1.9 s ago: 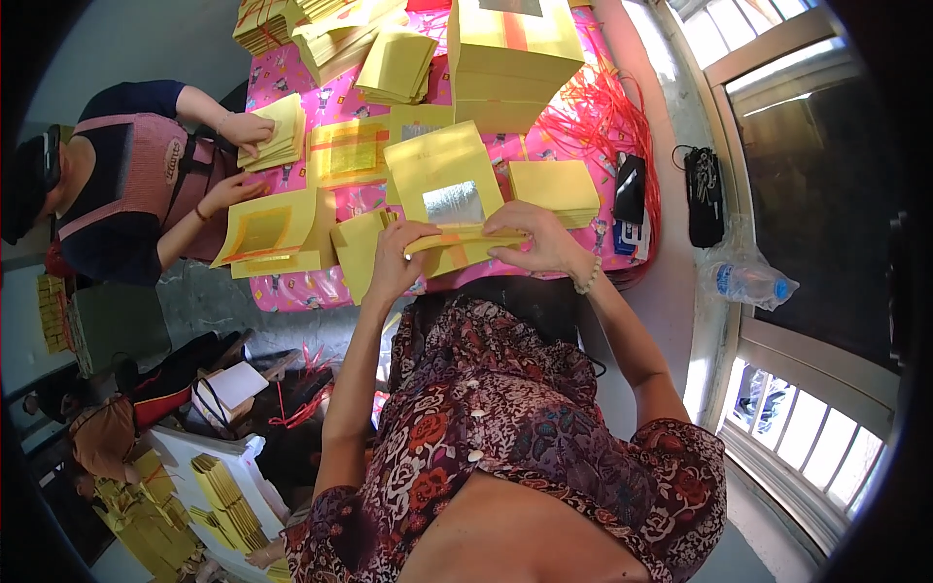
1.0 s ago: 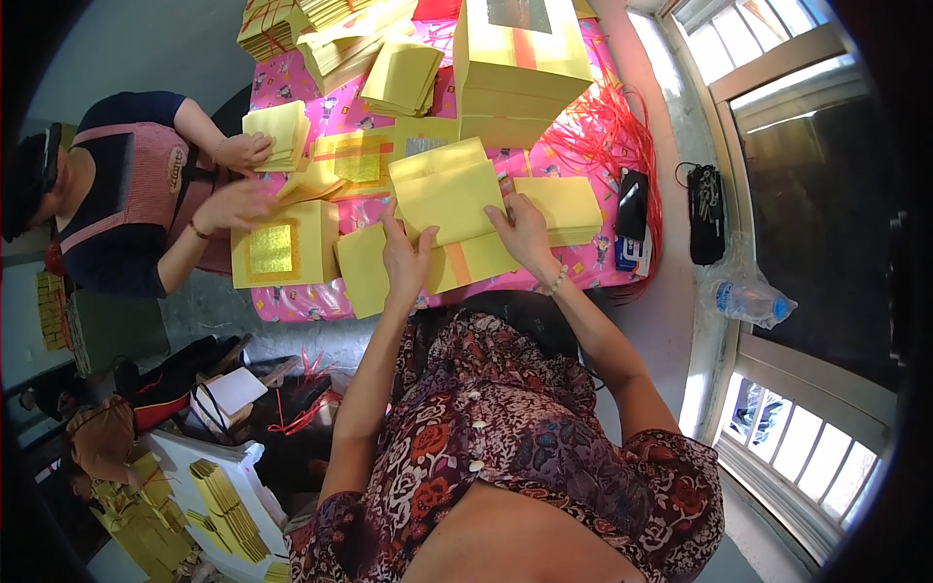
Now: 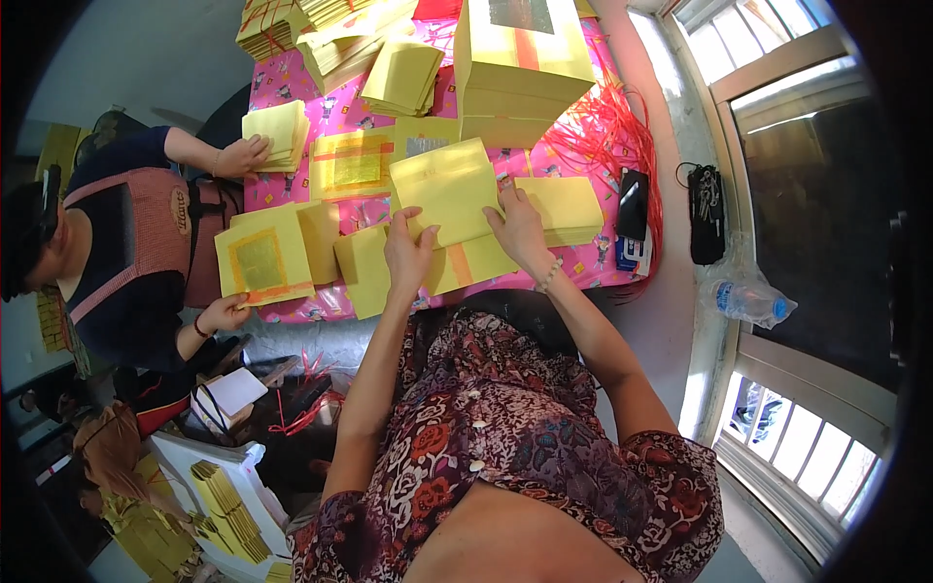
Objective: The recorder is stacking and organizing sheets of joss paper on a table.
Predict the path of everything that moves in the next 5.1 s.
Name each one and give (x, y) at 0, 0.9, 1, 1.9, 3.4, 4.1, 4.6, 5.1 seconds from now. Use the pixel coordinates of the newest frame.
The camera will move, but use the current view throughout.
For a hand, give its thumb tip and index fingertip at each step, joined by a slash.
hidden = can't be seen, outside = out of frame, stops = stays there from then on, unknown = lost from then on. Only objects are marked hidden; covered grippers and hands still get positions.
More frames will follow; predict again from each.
yellow joss paper sheet with silver foil: (448, 192) (446, 191) (446, 191) (447, 188) (446, 194) (446, 189) (468, 190) (564, 191)
left hand: (433, 228)/(415, 212) (439, 227)/(435, 214) (441, 228)/(443, 219) (458, 234)/(445, 216) (423, 247)/(423, 228) (416, 232)/(401, 213) (424, 224)/(416, 210) (449, 250)/(442, 232)
right hand: (488, 210)/(503, 200) (487, 212)/(501, 195) (486, 212)/(500, 195) (477, 229)/(485, 222) (464, 238)/(477, 227) (460, 240)/(465, 217) (519, 199)/(528, 190) (595, 202)/(593, 197)

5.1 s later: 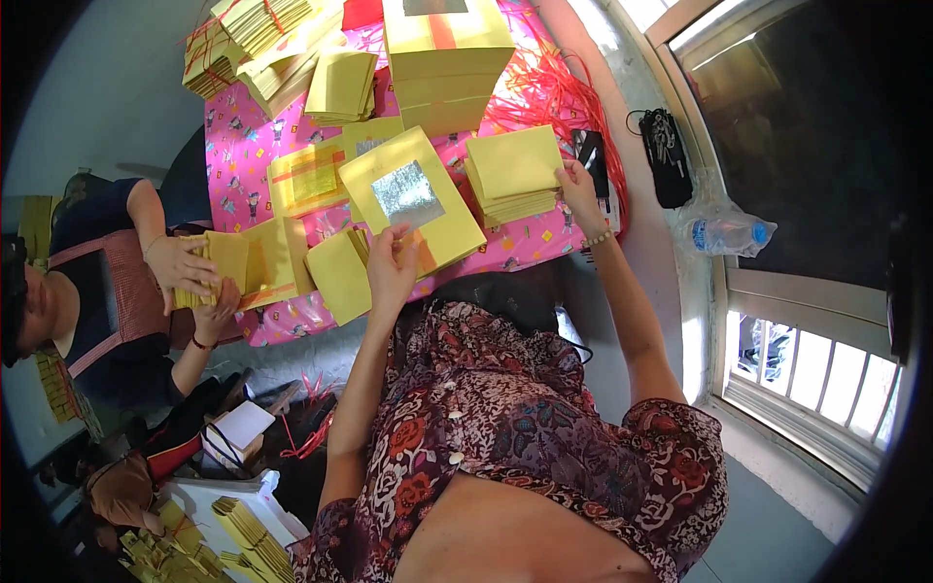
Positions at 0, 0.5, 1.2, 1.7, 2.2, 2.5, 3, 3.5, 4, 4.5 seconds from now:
left hand: (414, 243)/(404, 227) (418, 252)/(413, 233) (413, 260)/(408, 241) (421, 280)/(413, 256) (417, 269)/(412, 267) (416, 267)/(412, 265) (413, 263)/(407, 251) (389, 241)/(382, 233) (389, 231)/(362, 218) (387, 232)/(359, 218)
right hand: (555, 168)/(551, 164) (550, 175)/(553, 170) (548, 168)/(558, 161) (463, 259)/(461, 242) (459, 247)/(463, 240) (459, 246)/(464, 241) (469, 234)/(464, 227) (449, 206)/(446, 187) (442, 203)/(450, 188) (442, 194)/(457, 186)

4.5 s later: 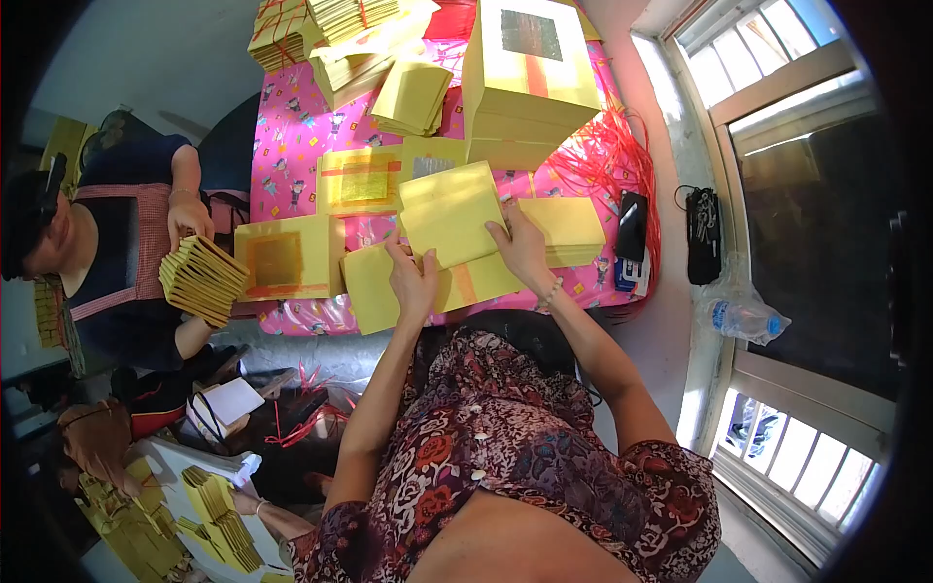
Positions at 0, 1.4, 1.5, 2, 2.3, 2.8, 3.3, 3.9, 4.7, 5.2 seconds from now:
yellow joss paper sheet with silver foil: (452, 214) (451, 214) (451, 214) (450, 210) (450, 209) (450, 210) (450, 210) (449, 213) (462, 215) (549, 201)
left hand: (428, 252)/(404, 232) (429, 249)/(416, 236) (430, 248)/(416, 235) (450, 251)/(444, 235) (452, 253)/(440, 235) (453, 254)/(441, 236) (447, 256)/(430, 235) (429, 256)/(405, 242) (418, 240)/(410, 231) (459, 263)/(456, 245)
right hand: (489, 227)/(504, 222) (487, 224)/(501, 218) (486, 224)/(500, 218) (483, 223)/(498, 216) (472, 250)/(482, 242) (472, 253)/(482, 246) (466, 254)/(481, 245) (477, 248)/(487, 242) (507, 219)/(516, 217) (581, 207)/(583, 205)

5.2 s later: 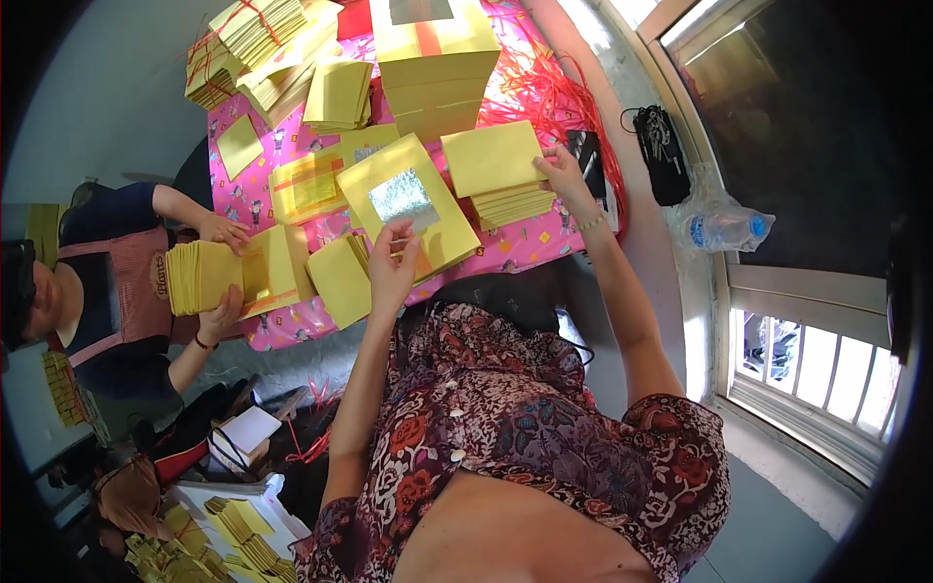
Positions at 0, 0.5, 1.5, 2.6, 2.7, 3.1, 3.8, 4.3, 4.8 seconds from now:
yellow joss paper sheet with silver foil: (405, 204) (405, 204) (405, 204) (404, 206) (404, 205) (404, 204) (395, 192) (393, 183) (401, 197)
left hand: (416, 239)/(410, 223) (418, 255)/(414, 240) (420, 264)/(411, 246) (420, 273)/(413, 269) (419, 272)/(412, 269) (420, 270)/(413, 268) (387, 245)/(379, 231) (369, 212)/(366, 210) (382, 230)/(376, 231)
right hand: (532, 157)/(534, 155) (540, 167)/(543, 165) (529, 161)/(539, 153) (455, 250)/(460, 243) (455, 249)/(459, 242) (454, 247)/(459, 242) (450, 214)/(449, 204) (429, 183)/(436, 176) (440, 203)/(457, 203)

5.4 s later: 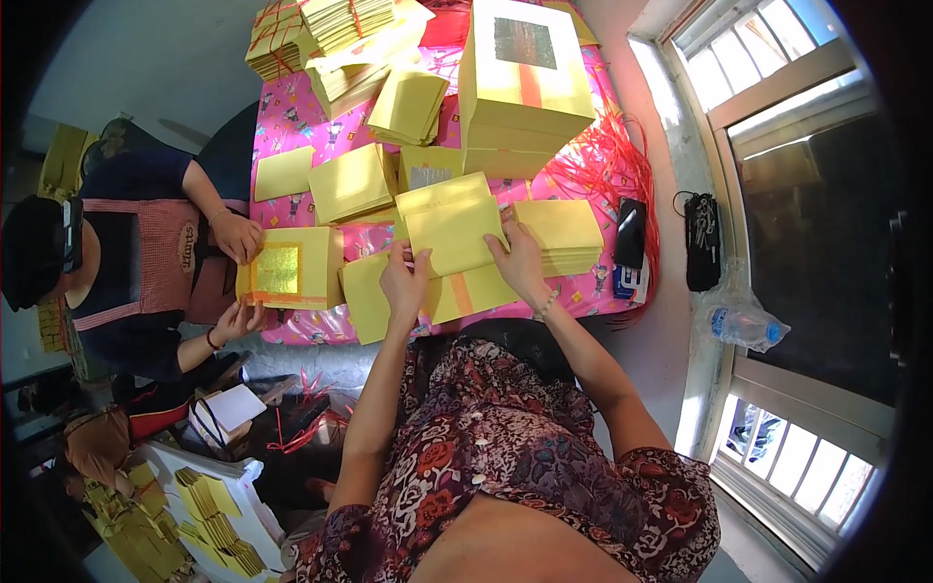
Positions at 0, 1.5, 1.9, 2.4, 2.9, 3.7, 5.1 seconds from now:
left hand: (426, 250)/(415, 247) (425, 245)/(403, 242) (425, 244)/(401, 244) (425, 243)/(402, 244) (426, 244)/(408, 243) (454, 256)/(439, 237) (418, 254)/(404, 235)
right hand: (488, 238)/(503, 235) (487, 234)/(501, 229) (486, 233)/(501, 229) (486, 234)/(501, 230) (484, 232)/(500, 229) (494, 220)/(511, 219) (468, 264)/(472, 249)

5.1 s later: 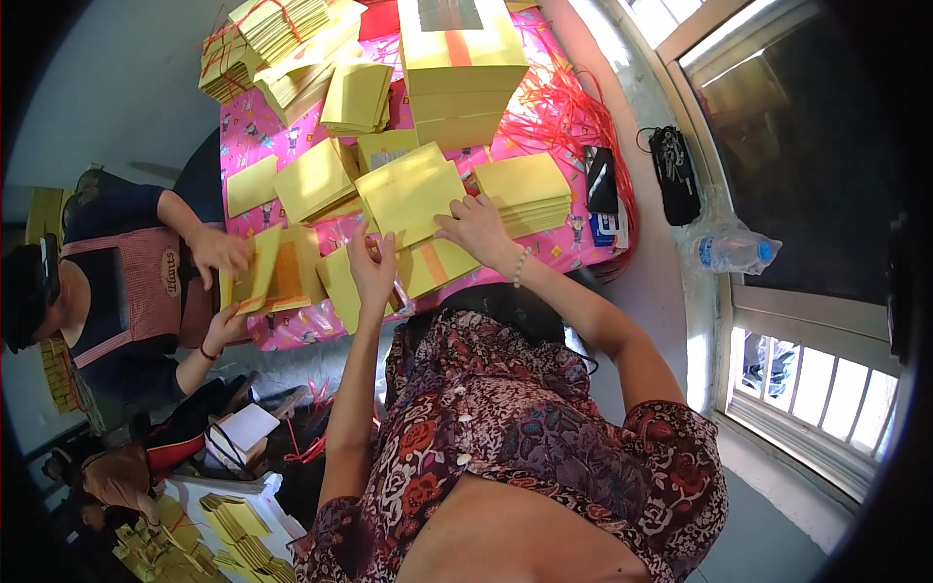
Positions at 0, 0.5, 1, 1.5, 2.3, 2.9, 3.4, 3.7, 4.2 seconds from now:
yellow joss paper sheet with silver foil: (413, 197) (440, 180) (520, 171) stops
yellow joss paper sheet with silver foil: (436, 262) (436, 262) (436, 262) (436, 262) (436, 262) (436, 262) (417, 214) stops
left hand: (389, 238)/(373, 222) (423, 205)/(393, 182) (447, 260)/(440, 235) (447, 264)/(445, 242) (440, 265)/(439, 244) (440, 287)/(430, 262) (435, 282)/(427, 273) (433, 277)/(429, 273) (432, 274)/(428, 272)
right hand: (439, 238)/(440, 222) (505, 183)/(509, 165) (554, 174)/(557, 161) (549, 189)/(556, 175) (553, 182)/(542, 173) (476, 269)/(469, 247) (470, 259)/(474, 251) stops

